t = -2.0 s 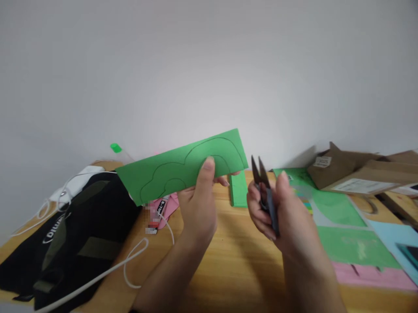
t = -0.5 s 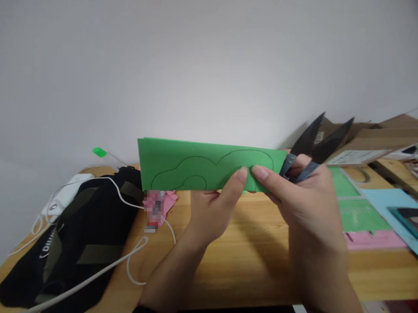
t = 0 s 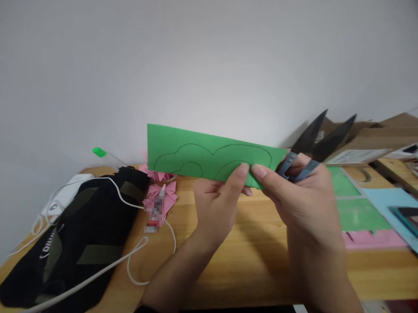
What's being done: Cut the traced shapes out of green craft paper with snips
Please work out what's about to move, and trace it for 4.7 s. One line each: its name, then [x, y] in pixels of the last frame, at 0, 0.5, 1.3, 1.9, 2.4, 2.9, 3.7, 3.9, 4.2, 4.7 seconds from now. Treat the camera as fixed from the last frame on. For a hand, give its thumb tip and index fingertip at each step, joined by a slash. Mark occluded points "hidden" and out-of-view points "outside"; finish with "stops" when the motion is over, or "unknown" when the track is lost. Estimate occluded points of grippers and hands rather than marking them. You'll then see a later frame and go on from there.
folded green paper with traced outlines: [214, 158] [211, 159] [152, 151] [156, 148] [154, 155] [167, 159] [170, 161] stops
dark snips with blue-grey handles: [310, 156] [306, 157] [239, 192] [239, 201] [242, 197] [238, 189] [242, 187] stops
left hand: [244, 162]/[249, 187] [242, 160]/[248, 190] [189, 141]/[203, 164] [188, 136]/[199, 163] [195, 146]/[210, 167] [200, 149]/[217, 176] [203, 154]/[221, 170] [204, 153]/[218, 165] [203, 154]/[218, 167] [204, 154]/[220, 168]
right hand: [247, 167]/[259, 164] [247, 165]/[266, 181] [238, 177]/[233, 211] [236, 178]/[229, 216] [238, 171]/[228, 206] [239, 164]/[231, 199] [243, 163]/[235, 199] [245, 163]/[233, 198] [245, 163]/[233, 199] [242, 162]/[232, 197]

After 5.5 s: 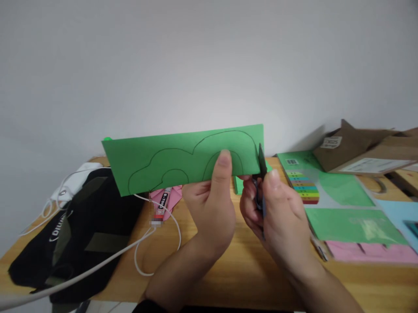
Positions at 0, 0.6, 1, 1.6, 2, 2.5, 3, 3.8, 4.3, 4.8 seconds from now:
folded green paper with traced outlines: [190, 157] [189, 157] [188, 158] [193, 155] [195, 159] [194, 159] [195, 159] [195, 156] [185, 148] [193, 147]
dark snips with blue-grey handles: [261, 187] [261, 183] [262, 182] [268, 189] [269, 188] [269, 187] [269, 185] [275, 184] [281, 199] [307, 188]
left hand: [225, 152]/[238, 165] [223, 153]/[234, 159] [224, 151]/[232, 156] [232, 152]/[242, 169] [231, 153]/[237, 180] [231, 154]/[240, 178] [231, 153]/[241, 171] [234, 152]/[240, 162] [216, 141]/[225, 159] [221, 142]/[230, 153]
right hand: [266, 162]/[249, 199] [266, 167]/[260, 209] [267, 167]/[259, 209] [272, 164]/[257, 201] [274, 163]/[262, 204] [273, 163]/[264, 205] [273, 163]/[265, 204] [280, 163]/[268, 205] [280, 167]/[261, 208] [317, 161]/[266, 174]

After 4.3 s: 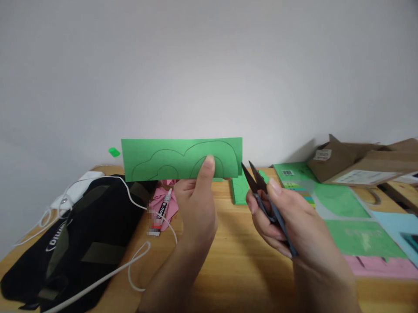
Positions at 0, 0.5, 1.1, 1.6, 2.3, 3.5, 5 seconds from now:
folded green paper with traced outlines: [184, 159] [190, 159] [198, 159] [196, 160] [198, 160] [205, 166] [207, 172]
dark snips with blue-grey handles: [266, 205] [287, 194] [285, 191] [290, 196] [274, 214] [278, 200] [274, 194]
left hand: [211, 154]/[219, 169] [214, 154]/[222, 163] [222, 154]/[228, 168] [221, 155]/[226, 161] [221, 156]/[225, 158] [232, 166]/[239, 172] [239, 172]/[249, 180]
right hand: [264, 177]/[251, 213] [293, 171]/[253, 183] [290, 163]/[251, 173] [291, 173]/[267, 194] [274, 188]/[258, 219] [278, 178]/[263, 212] [269, 176]/[277, 218]

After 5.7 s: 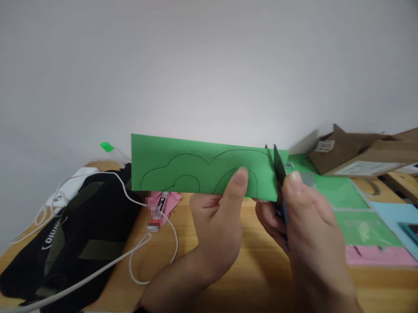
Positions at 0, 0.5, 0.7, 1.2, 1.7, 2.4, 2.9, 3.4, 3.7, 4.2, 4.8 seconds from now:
folded green paper with traced outlines: [208, 168] [207, 167] [207, 166] [209, 166] [208, 168] [208, 165] [210, 163] [209, 163] [209, 162] stops
dark snips with blue-grey handles: [281, 191] [282, 191] [283, 191] [288, 191] [287, 192] [298, 200] [301, 202] stops
left hand: [242, 169]/[253, 182] [243, 167]/[253, 175] [243, 168]/[258, 174] [250, 169]/[278, 184] [246, 169]/[265, 181] [253, 171]/[285, 201] [257, 175]/[287, 197] [260, 177]/[296, 195] [256, 177]/[289, 204] [254, 176]/[263, 209] [255, 175]/[270, 211]
right hand: [281, 170]/[286, 218] [280, 171]/[290, 218] [282, 173]/[289, 219] [288, 177]/[292, 223] [286, 175]/[288, 221] [296, 178]/[298, 229] [299, 180]/[297, 229] [298, 181]/[297, 231] [304, 179]/[299, 232] [304, 179]/[303, 235] [303, 179]/[303, 234]

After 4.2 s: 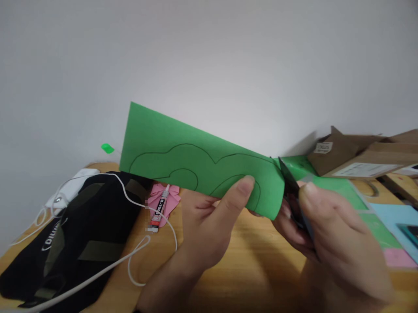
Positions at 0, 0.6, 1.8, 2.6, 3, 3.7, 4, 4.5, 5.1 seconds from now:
folded green paper with traced outlines: [207, 163] [207, 161] [203, 155] [203, 153] [202, 152] [200, 150] [200, 152] [212, 160] [298, 239]
dark snips with blue-grey handles: [297, 203] [296, 203] [292, 201] [291, 198] [292, 200] [292, 203] [293, 206] [319, 247] [362, 239]
left hand: [250, 178]/[259, 210] [251, 177]/[266, 212] [244, 179]/[258, 213] [240, 181]/[252, 212] [241, 180]/[253, 212] [232, 186]/[246, 183] [242, 186]/[254, 210] [247, 182]/[249, 208] [336, 299]/[328, 307]
right hand: [299, 180]/[298, 235] [298, 180]/[298, 234] [296, 183]/[305, 237] [294, 184]/[307, 233] [293, 185]/[307, 235] [299, 187]/[315, 242] [294, 190]/[317, 242] [337, 235]/[333, 272] [325, 239]/[334, 254]

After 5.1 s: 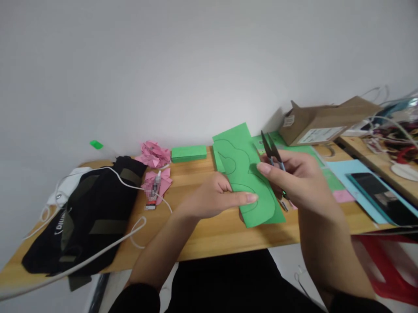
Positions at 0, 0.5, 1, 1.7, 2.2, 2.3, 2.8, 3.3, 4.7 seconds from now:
folded green paper with traced outlines: [243, 174] [233, 179] [227, 179] [213, 167] [209, 166] [210, 167] [198, 165] [201, 165] [204, 168]
dark snips with blue-grey handles: [274, 162] [265, 176] [258, 177] [256, 194] [256, 193] [255, 193] [249, 212] [243, 209] [242, 199]
left hand: [263, 200]/[261, 208] [246, 203]/[247, 216] [240, 192]/[243, 203] [222, 175]/[220, 192] [220, 173]/[220, 184] [219, 174]/[222, 179] [210, 168]/[216, 174] [214, 176]/[220, 192] [218, 179]/[218, 202]
right hand: [252, 165]/[265, 178] [239, 184]/[262, 193] [235, 181]/[255, 193] [239, 198]/[246, 203] [242, 193]/[241, 195] [239, 193]/[239, 195] [248, 206]/[239, 220] [241, 196]/[235, 219] [239, 191]/[246, 218]

